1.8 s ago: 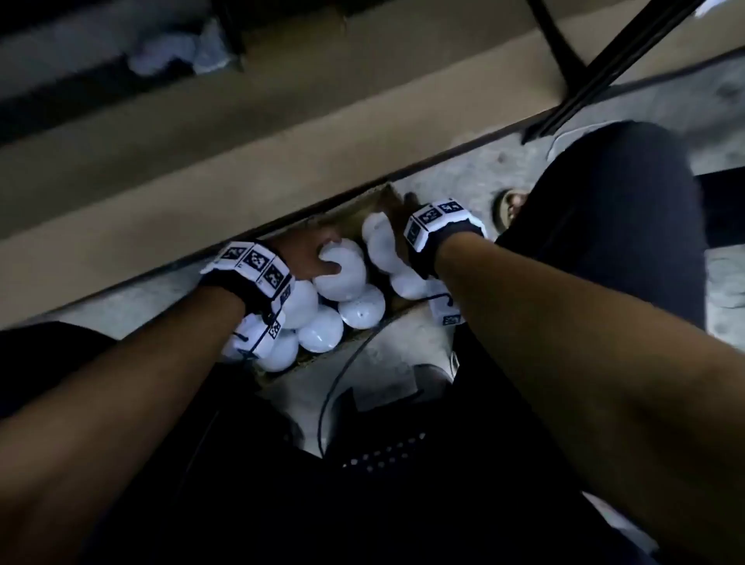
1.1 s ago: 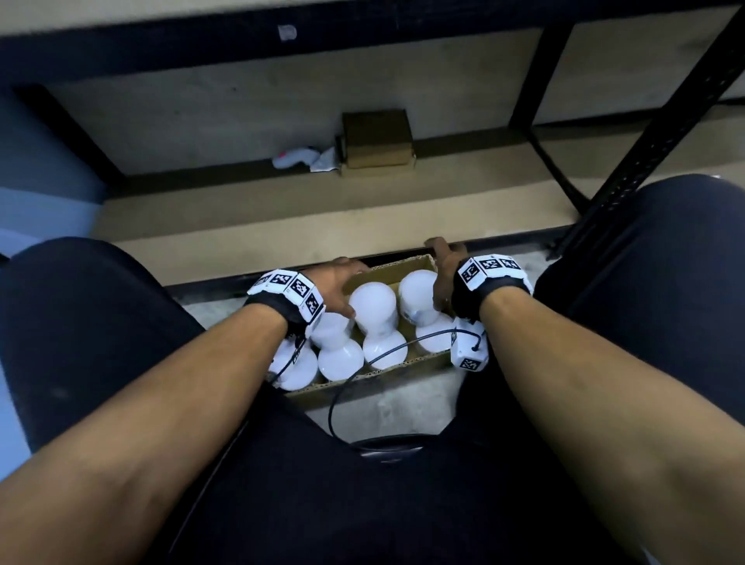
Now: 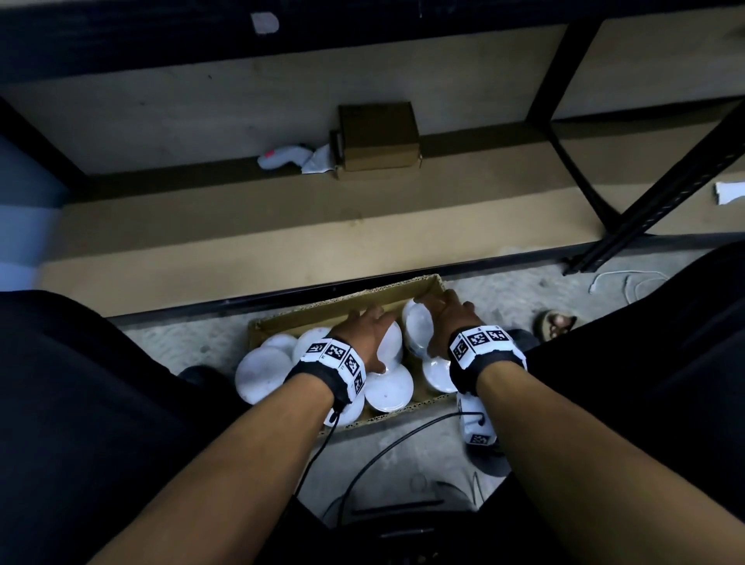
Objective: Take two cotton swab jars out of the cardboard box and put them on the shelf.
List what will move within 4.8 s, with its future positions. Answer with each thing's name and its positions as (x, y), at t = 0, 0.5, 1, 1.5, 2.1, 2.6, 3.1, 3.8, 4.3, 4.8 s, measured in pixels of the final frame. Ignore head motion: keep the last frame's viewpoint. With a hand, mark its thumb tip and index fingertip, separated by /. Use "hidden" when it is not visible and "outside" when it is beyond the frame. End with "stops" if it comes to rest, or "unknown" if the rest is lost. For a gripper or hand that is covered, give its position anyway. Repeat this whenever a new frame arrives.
white cotton swab jar: (388, 344) (387, 334) (386, 261) (394, 110) outside outside outside outside outside outside
white cotton swab jar: (418, 327) (421, 318) (443, 245) (509, 91) outside outside outside outside outside outside
left hand: (383, 372)/(394, 317) (381, 358)/(400, 305) (384, 295)/(407, 226) (391, 114)/(450, 3) outside outside outside outside outside outside
right hand: (438, 346)/(421, 299) (426, 344)/(432, 284) (436, 271)/(438, 203) (515, 64)/outside outside outside outside outside outside outside

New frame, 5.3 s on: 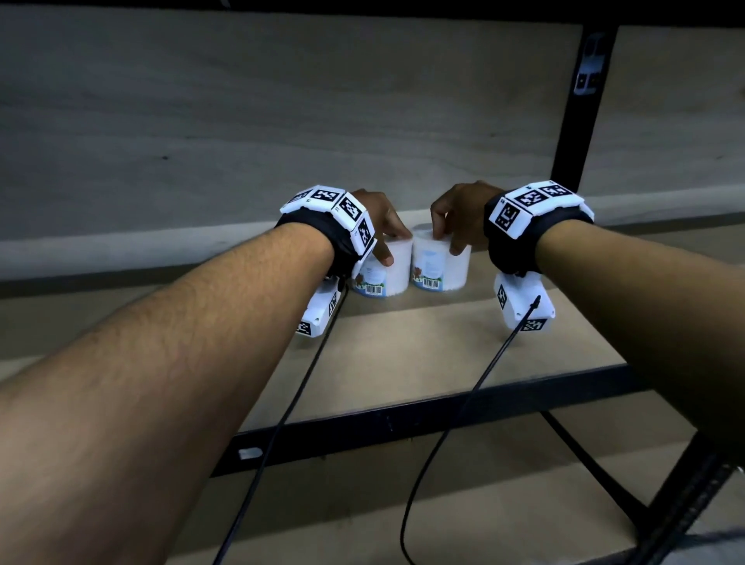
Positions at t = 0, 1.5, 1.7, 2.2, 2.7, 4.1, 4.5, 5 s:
white cotton swab jar: (384, 266) (371, 273) stops
left hand: (390, 260)/(407, 230) (398, 399)/(401, 360) (390, 519)/(392, 471) outside outside outside outside outside/(209, 511)
right hand: (458, 253)/(442, 240) (467, 399)/(460, 364) (467, 490)/(460, 460) outside outside outside outside outside/(261, 505)

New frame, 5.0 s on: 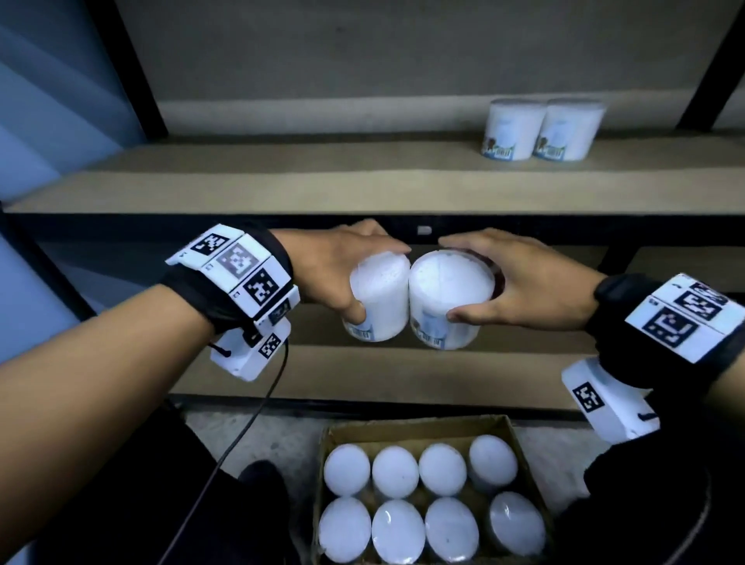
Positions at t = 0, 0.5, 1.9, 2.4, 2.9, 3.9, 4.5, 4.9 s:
white cotton swab jar: (377, 296) (392, 178) (399, 163) (400, 154) (401, 142) (406, 133) (406, 141) (406, 141)
white cotton swab jar: (449, 298) (478, 181) (470, 171) (465, 162) (459, 149) (455, 139) stops
left hand: (364, 317)/(405, 248) (384, 189)/(425, 112) (418, 147)/(425, 132) (416, 139)/(424, 124) (415, 127)/(420, 116) (413, 119)/(421, 102) (426, 105)/(435, 70) (458, 143)/(466, 122)
right hand: (450, 319)/(441, 243) (479, 176)/(467, 111) (465, 142)/(459, 133) (468, 137)/(458, 125) (468, 129)/(458, 116) (463, 116)/(456, 109) (504, 98)/(499, 74) (551, 132)/(543, 116)

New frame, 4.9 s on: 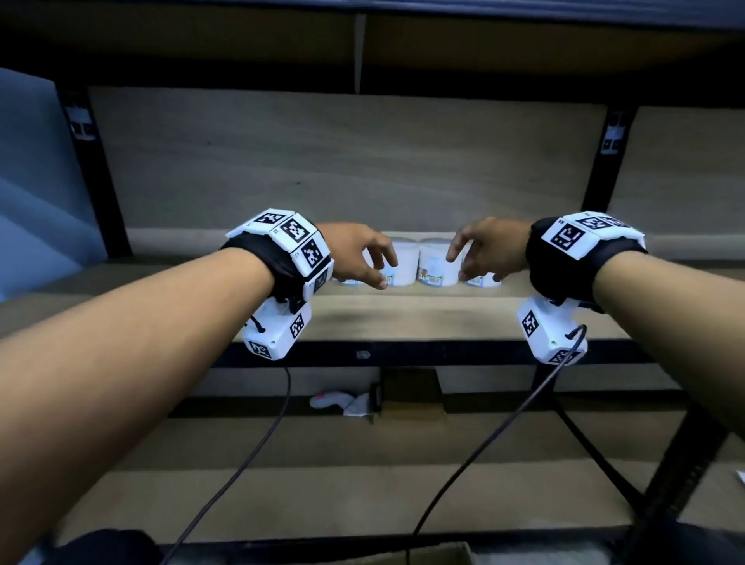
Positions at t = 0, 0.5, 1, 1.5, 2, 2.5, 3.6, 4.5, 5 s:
white cotton swab jar: hidden outside outside outside outside outside outside (310, 442) (247, 324)
white cotton swab jar: hidden outside outside outside outside outside (435, 564) (376, 432) (321, 321)
left hand: (387, 287)/(393, 269) (414, 417)/(424, 397) (407, 550)/(412, 511) outside/(418, 555) outside outside outside/(399, 529) (315, 442)/(349, 395) (261, 319)/(291, 280)
right hand: (460, 278)/(453, 266) (457, 421)/(471, 420) outside/(454, 537) outside/(443, 543) outside/(438, 560) outside outside/(433, 514) (360, 440)/(360, 386) (299, 308)/(314, 274)

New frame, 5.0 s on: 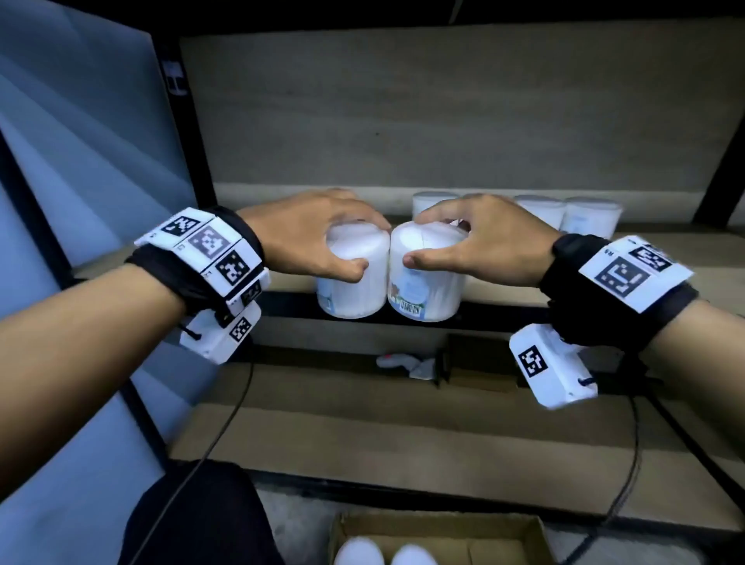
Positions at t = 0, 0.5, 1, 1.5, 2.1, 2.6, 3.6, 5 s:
white cotton swab jar: (353, 270) (321, 244) (320, 246) (321, 248) (324, 238) (328, 226) (339, 216) (360, 229)
white cotton swab jar: (426, 271) (381, 244) (378, 249) (378, 249) (378, 239) (376, 227) (382, 219) (406, 232)
left hand: (361, 267)/(390, 229) (335, 236)/(356, 211) (333, 235)/(347, 220) (324, 234)/(333, 224) (326, 225)/(333, 214) (329, 212)/(336, 203) (337, 204)/(346, 195) (479, 351)/(491, 332)
right hand: (405, 257)/(413, 223) (353, 228)/(373, 212) (357, 236)/(372, 222) (378, 235)/(370, 226) (377, 224)/(371, 213) (374, 214)/(369, 204) (381, 207)/(377, 199) (526, 354)/(518, 342)

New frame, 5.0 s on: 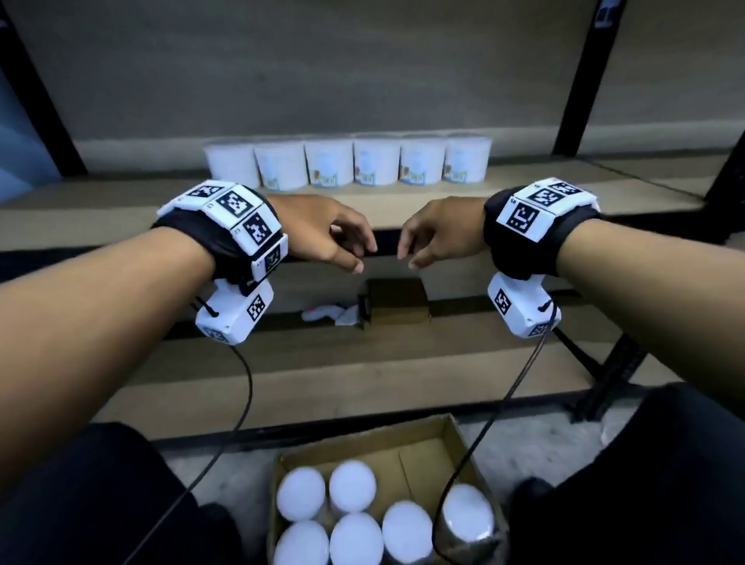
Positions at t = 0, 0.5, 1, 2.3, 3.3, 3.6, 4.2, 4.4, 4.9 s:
white cotton swab jar: (407, 531) (407, 531) (407, 531) (413, 524) (407, 480) (405, 450) (420, 344) (429, 302) (453, 185)
white cotton swab jar: (467, 514) (467, 514) (467, 514) (439, 494) (442, 468) (444, 438) (478, 338) (494, 297) (521, 185)
left hand: (365, 271)/(376, 254) (393, 398)/(391, 382) (424, 507)/(414, 468) (412, 551)/(419, 504) (408, 510)/(412, 460) (410, 468)/(413, 422) (424, 345)/(433, 304) (435, 297)/(443, 258) (461, 172)/(471, 147)
right hand: (409, 270)/(403, 262) (429, 406)/(424, 390) (441, 494)/(432, 461) (440, 523)/(440, 472) (446, 492)/(445, 432) (445, 457)/(439, 401) (466, 344)/(452, 302) (483, 293)/(470, 260) (506, 171)/(494, 150)

